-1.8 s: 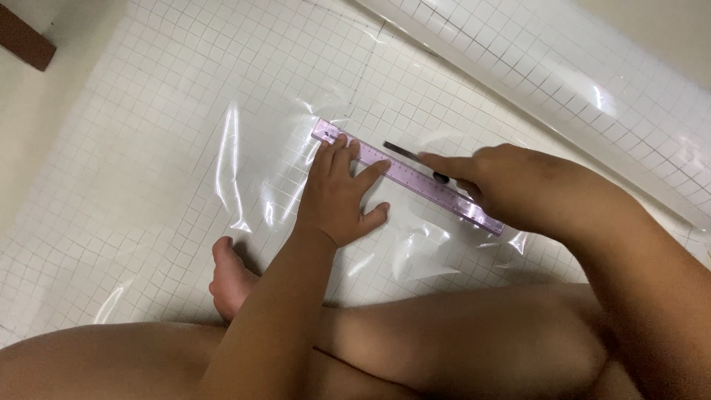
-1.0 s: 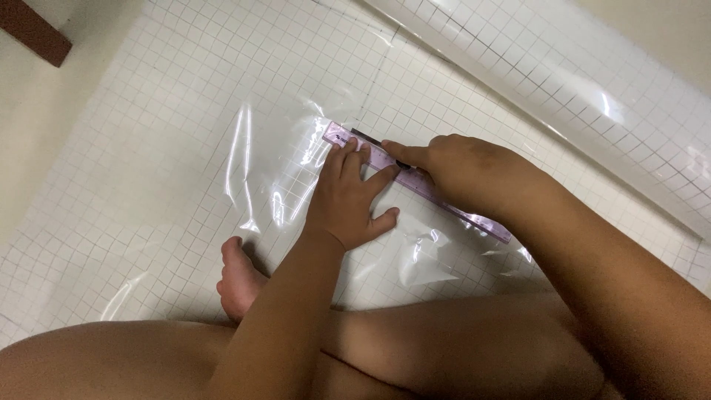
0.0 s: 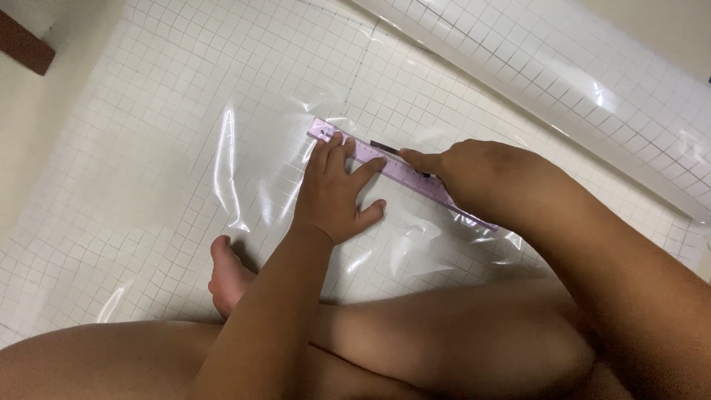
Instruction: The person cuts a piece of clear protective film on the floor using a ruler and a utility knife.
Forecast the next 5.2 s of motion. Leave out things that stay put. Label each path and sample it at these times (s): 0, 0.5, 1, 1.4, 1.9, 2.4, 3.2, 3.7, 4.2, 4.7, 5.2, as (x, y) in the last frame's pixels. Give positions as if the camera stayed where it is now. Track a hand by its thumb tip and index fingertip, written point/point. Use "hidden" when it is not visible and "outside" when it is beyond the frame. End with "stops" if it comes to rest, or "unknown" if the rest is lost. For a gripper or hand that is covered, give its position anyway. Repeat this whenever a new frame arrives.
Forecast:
pink transparent ruler: (404, 174) (403, 173) (400, 174) (401, 174) (400, 172) (402, 171) (398, 172) (400, 169) (396, 173) (391, 174) (387, 176)
metal utility knife: (431, 170) (432, 165) (385, 152) (396, 157) (455, 177) (458, 164) (385, 151) (442, 173) (437, 145) (403, 153) (403, 153)
left hand: (382, 201)/(380, 162) (378, 203)/(379, 158) (379, 202)/(374, 164) (378, 200)/(375, 163) (375, 200)/(375, 156) (375, 200)/(375, 157) (376, 197)/(373, 161) (377, 197)/(375, 160) (374, 194)/(370, 163) (278, 101)/(226, 73) (278, 98)/(227, 70)
right hand: (458, 179)/(413, 159) (457, 177)/(413, 156) (402, 163)/(368, 143) (415, 163)/(379, 147) (484, 193)/(432, 172) (481, 177)/(437, 157) (401, 159)/(369, 144) (472, 184)/(428, 165) (432, 186)/(454, 162) (401, 193)/(422, 159) (400, 192)/(421, 159)

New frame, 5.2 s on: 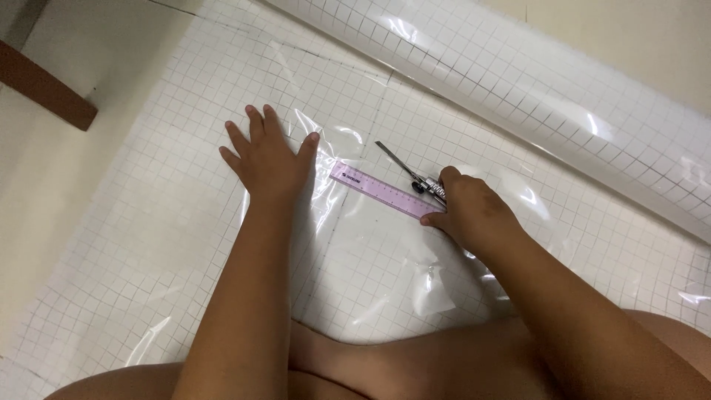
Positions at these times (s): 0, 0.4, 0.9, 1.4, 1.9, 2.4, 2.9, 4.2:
pink transparent ruler: (413, 207) (413, 208) (412, 205) (412, 204) (408, 204) (409, 211) (419, 218) (446, 232)
metal utility knife: (429, 186) (430, 187) (429, 184) (434, 182) (439, 171) (438, 172) (447, 165) (480, 196)
clear film sheet with grid backing: (320, 217) (319, 218) (320, 216) (320, 216) (320, 216) (314, 221) (318, 222) (321, 237)
left hand: (312, 136)/(266, 113) (315, 132)/(279, 114) (349, 128)/(329, 107) (373, 176)/(353, 131) (316, 126)/(265, 99) (320, 117)/(254, 97) (321, 112)/(242, 112) (381, 223)/(385, 201)
right hand: (427, 224)/(446, 191) (426, 225)/(445, 192) (428, 222)/(447, 188) (427, 220)/(450, 186) (428, 206)/(452, 178) (429, 195)/(451, 178) (437, 190)/(457, 178) (471, 236)/(498, 206)

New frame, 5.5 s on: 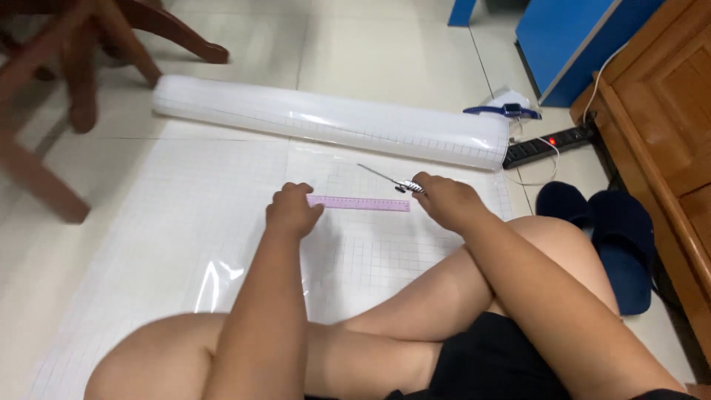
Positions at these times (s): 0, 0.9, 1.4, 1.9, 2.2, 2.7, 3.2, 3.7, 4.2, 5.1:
pink transparent ruler: (355, 203) (349, 183) (351, 192) (355, 192) stops
metal utility knife: (407, 186) (402, 172) (401, 174) (405, 173) (409, 171) stops
left hand: (317, 207)/(308, 193) (340, 196)/(321, 185) (350, 207)/(327, 185) (329, 191)/(303, 177) (335, 191)/(311, 176) (346, 193)/(333, 177) (353, 200)/(340, 179) (352, 204)/(341, 181) (357, 205)/(344, 182) (358, 216)/(350, 186)
right hand: (421, 193)/(419, 187) (400, 184)/(407, 179) (396, 189)/(410, 180) (398, 190)/(415, 178) (403, 190)/(421, 177) (405, 189)/(421, 178) stops

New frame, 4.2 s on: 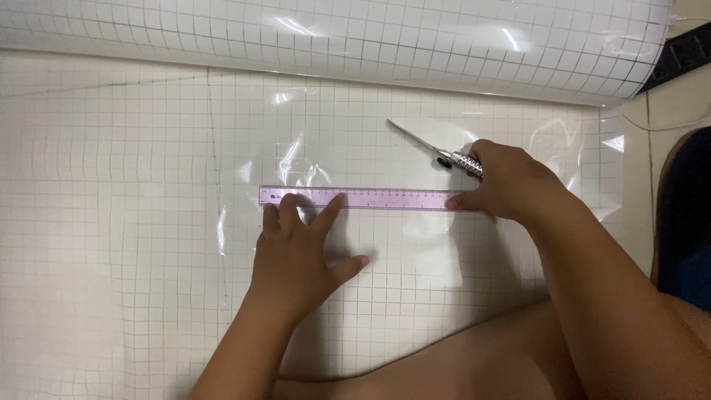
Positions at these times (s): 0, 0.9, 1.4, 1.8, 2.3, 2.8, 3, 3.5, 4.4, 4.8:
pink transparent ruler: (372, 199) (366, 199) (366, 198) (367, 198) (367, 197) (365, 198) (366, 199) (357, 196) (349, 201) (351, 200)
metal utility knife: (457, 160) (452, 158) (452, 158) (454, 158) (454, 156) (451, 157) (450, 158) (370, 178) (312, 181) (338, 181)
left hand: (362, 255)/(335, 199) (366, 269)/(346, 205) (365, 268)/(348, 204) (366, 266)/(350, 203) (371, 265)/(353, 203) (371, 268)/(354, 201) (372, 268)/(355, 203) (367, 269)/(350, 196) (360, 272)/(348, 202) (358, 270)/(350, 201)
right hand: (454, 202)/(473, 172) (451, 205)/(469, 170) (455, 202)/(471, 171) (454, 207)/(469, 175) (454, 207)/(468, 174) (451, 206)/(466, 174) (451, 202)/(467, 172) (395, 180)/(342, 165) (330, 189)/(296, 180) (357, 187)/(322, 176)

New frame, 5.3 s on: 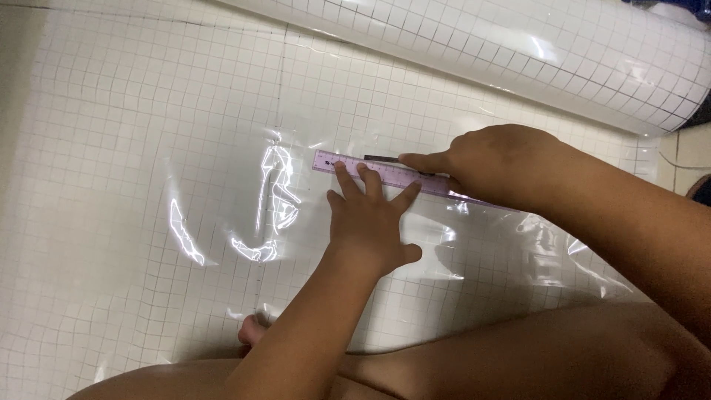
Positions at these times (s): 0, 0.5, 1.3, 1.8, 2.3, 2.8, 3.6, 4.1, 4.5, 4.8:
metal utility knife: (438, 167) (484, 173) (505, 154) (504, 152) (501, 154) (425, 166) (451, 173) (514, 183) (478, 170) (425, 167)
right hand: (455, 181)/(409, 163) (512, 198)/(454, 170) (494, 209)/(503, 121) (494, 204)/(502, 130) (495, 205)/(490, 125) (430, 186)/(396, 163) (479, 187)/(421, 169) (560, 203)/(480, 182) (520, 187)/(442, 168) (465, 189)/(400, 162)

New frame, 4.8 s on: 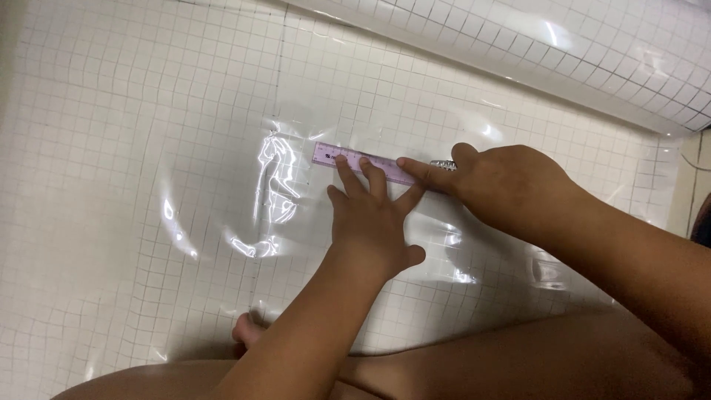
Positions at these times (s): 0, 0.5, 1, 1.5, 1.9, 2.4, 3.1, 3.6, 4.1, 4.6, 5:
metal utility knife: (434, 166) (427, 156) (451, 168) (495, 171) (522, 179) (529, 171) (533, 158) (532, 156) (532, 151) (438, 156) (413, 152)
right hand: (476, 190)/(408, 160) (461, 176)/(400, 153) (486, 191)/(419, 169) (527, 193)/(461, 173) (579, 199)/(487, 179) (553, 193)/(504, 154) (517, 203)/(530, 166) (518, 202)/(530, 165) (517, 202)/(530, 163) (447, 175)/(412, 150) (431, 166)/(387, 149)

